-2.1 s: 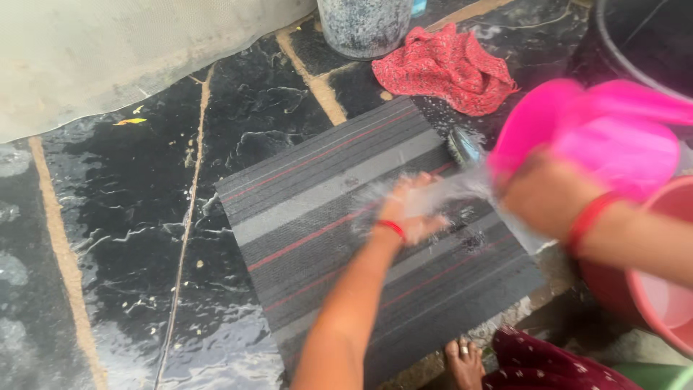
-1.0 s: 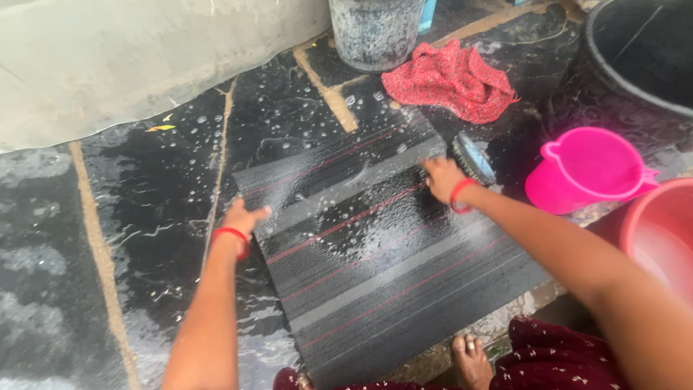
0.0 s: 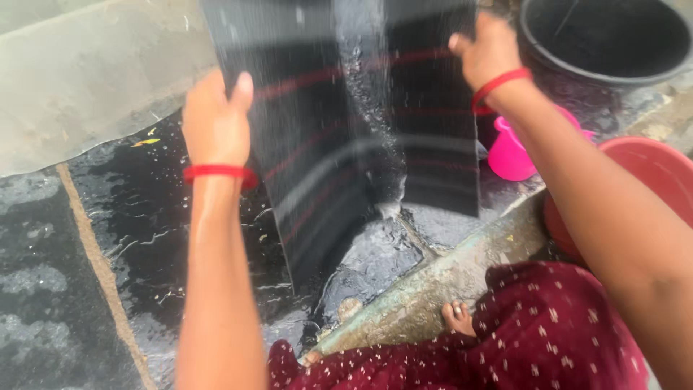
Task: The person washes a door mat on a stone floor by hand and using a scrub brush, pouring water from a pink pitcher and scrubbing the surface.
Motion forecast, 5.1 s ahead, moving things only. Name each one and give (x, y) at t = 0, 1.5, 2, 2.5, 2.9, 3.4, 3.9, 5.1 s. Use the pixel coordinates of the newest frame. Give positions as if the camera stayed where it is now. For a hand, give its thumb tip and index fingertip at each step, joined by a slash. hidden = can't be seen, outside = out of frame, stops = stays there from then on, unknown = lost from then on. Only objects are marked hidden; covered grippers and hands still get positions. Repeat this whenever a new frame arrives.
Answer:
dark striped door mat: (352, 92) (418, 69) (443, 65) (445, 36) (428, 32) (402, 60) (406, 47) (362, 59)
left hand: (246, 74)/(231, 86) (333, 38)/(322, 53) (390, 52)/(371, 60) (387, 70)/(373, 74) (391, 87)/(376, 68) (334, 52)/(327, 49) (338, 53)/(328, 48) (274, 56)/(278, 68)
right hand: (449, 44)/(473, 36) (484, 32)/(493, 29) (467, 38)/(476, 28) (458, 33)/(474, 23) (445, 40)/(464, 17) (442, 70)/(449, 48) (454, 50)/(457, 39) (430, 78)/(437, 46)

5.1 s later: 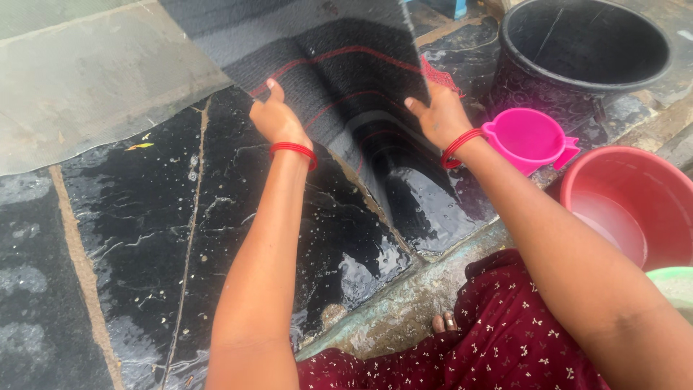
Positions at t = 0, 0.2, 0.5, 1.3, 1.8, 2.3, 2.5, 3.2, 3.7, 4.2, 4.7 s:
dark striped door mat: (344, 81) (341, 84) (363, 93) (352, 74) (346, 74) (343, 68) (338, 70) (332, 75) (334, 76) (342, 75) (343, 74)
left hand: (270, 78)/(275, 90) (273, 82)/(278, 97) (297, 83)/(293, 92) (301, 88)/(288, 75) (285, 78)/(275, 63) (273, 66)/(249, 51) (269, 66)/(258, 52) (270, 71)/(265, 58) (271, 73)/(268, 57) stops
right hand: (408, 99)/(415, 72) (405, 109)/(411, 84) (418, 105)/(422, 82) (423, 130)/(426, 118) (414, 135)/(424, 121) (404, 127)/(412, 110) (399, 127)/(410, 109) (400, 123)/(399, 104) (402, 121)/(402, 101) (406, 120)/(410, 102) (406, 116)/(409, 94)

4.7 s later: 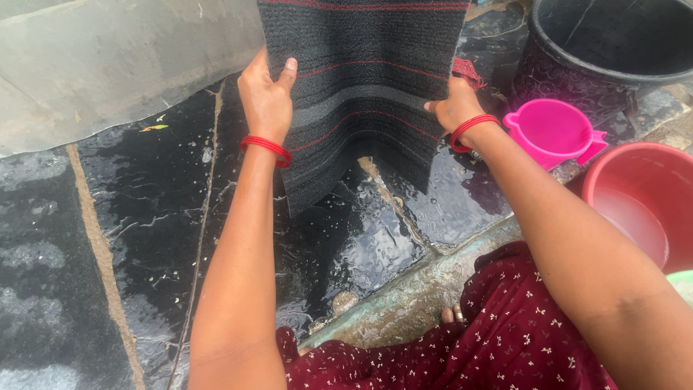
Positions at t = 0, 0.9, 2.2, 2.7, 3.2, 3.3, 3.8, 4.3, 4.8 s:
dark striped door mat: (363, 60) (370, 72) (381, 59) (384, 54) (374, 62) (372, 64) (371, 71) stops
left hand: (294, 61)/(286, 39) (308, 66)/(302, 44) (326, 65)/(313, 44) (324, 57)/(311, 32) (313, 60)/(305, 34) (310, 60)/(302, 35) (311, 64)/(303, 40) (315, 72)/(309, 50) (315, 70)/(310, 47)
right hand: (426, 106)/(430, 83) (432, 108)/(431, 84) (443, 95)/(447, 71) (443, 90)/(445, 61) (434, 96)/(437, 72) (432, 97)/(434, 70) (430, 100)/(427, 77) (434, 101)/(429, 76) (437, 97)/(433, 73)

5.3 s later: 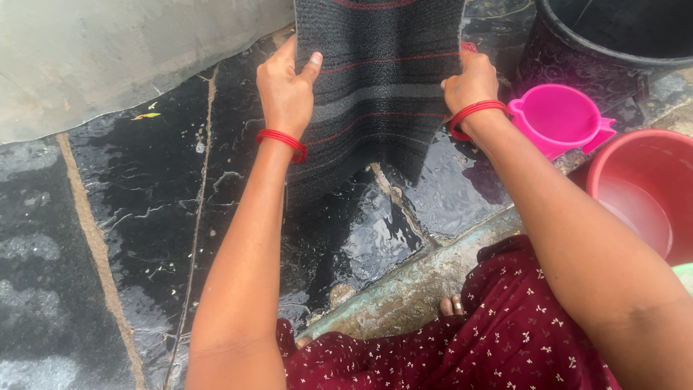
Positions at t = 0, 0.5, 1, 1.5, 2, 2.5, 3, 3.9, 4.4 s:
dark striped door mat: (377, 63) (380, 63) (370, 68) (366, 72) (390, 57) (409, 62) (410, 57) (409, 60) (406, 61)
left hand: (319, 54)/(313, 27) (321, 54)/(317, 31) (321, 55)/(308, 29) (311, 55)/(303, 28) (332, 55)/(322, 31) (360, 78)/(348, 53) (354, 80)/(335, 93) (349, 93)/(333, 105) (345, 92)/(334, 94)
right hand: (448, 83)/(446, 57) (450, 84)/(447, 55) (435, 84)/(427, 60) (434, 82)/(430, 58) (455, 74)/(453, 41) (453, 103)/(467, 80) (443, 90)/(462, 104) (438, 102)/(464, 117) (439, 107)/(466, 118)

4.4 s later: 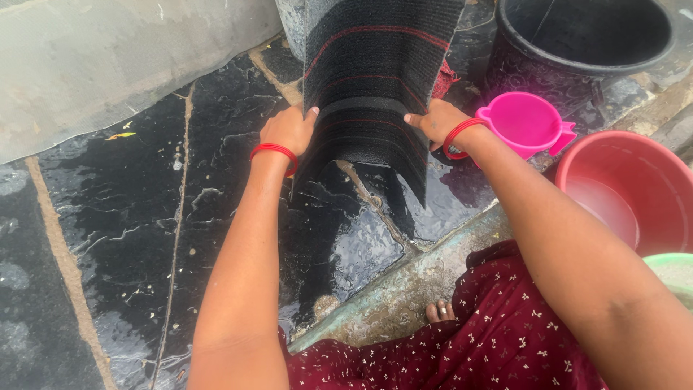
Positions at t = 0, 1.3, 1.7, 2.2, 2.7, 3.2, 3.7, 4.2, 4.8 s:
dark striped door mat: (371, 76) (367, 45) (355, 40) (328, 63) (343, 60) (387, 48) (397, 54) (405, 55) (413, 57)
left hand: (314, 108)/(303, 110) (307, 57)/(303, 57) (277, 40)/(265, 29) (260, 35)/(253, 45) (287, 32)/(275, 47) (335, 19)/(321, 36) (352, 56)/(327, 72) (363, 65)/(338, 75) (378, 69)/(365, 55)
right hand: (406, 118)/(433, 127) (426, 75)/(431, 53) (423, 82)/(433, 74) (412, 98)/(403, 72) (418, 96)/(411, 67) (433, 79)/(437, 51) (436, 84)/(442, 58) stops

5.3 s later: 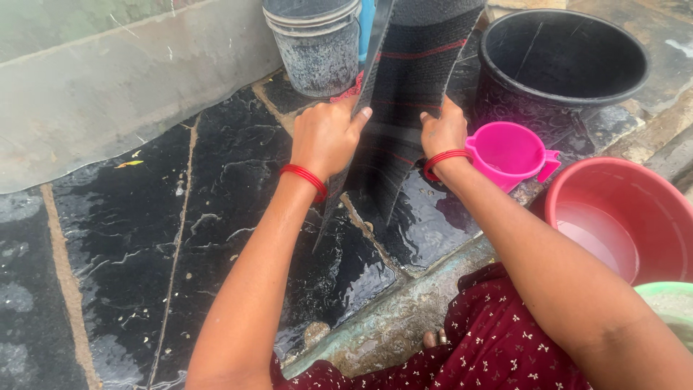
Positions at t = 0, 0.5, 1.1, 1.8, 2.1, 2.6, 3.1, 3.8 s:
dark striped door mat: (403, 97) (390, 97) (392, 109) (388, 114) (388, 117) (384, 123) (387, 122) (385, 95)
left hand: (368, 109)/(357, 102) (351, 103)/(335, 101) (352, 109)/(340, 109) (356, 112)/(344, 111) (355, 111)/(347, 113) (356, 112)/(344, 117) (358, 112)/(344, 119) (335, 89)/(326, 101)
right hand: (426, 114)/(430, 91) (428, 114)/(435, 86) (423, 117)/(428, 90) (420, 116)/(425, 90) (418, 116)/(423, 96) (413, 118)/(416, 100) (415, 119)/(417, 100) (431, 91)/(437, 69)

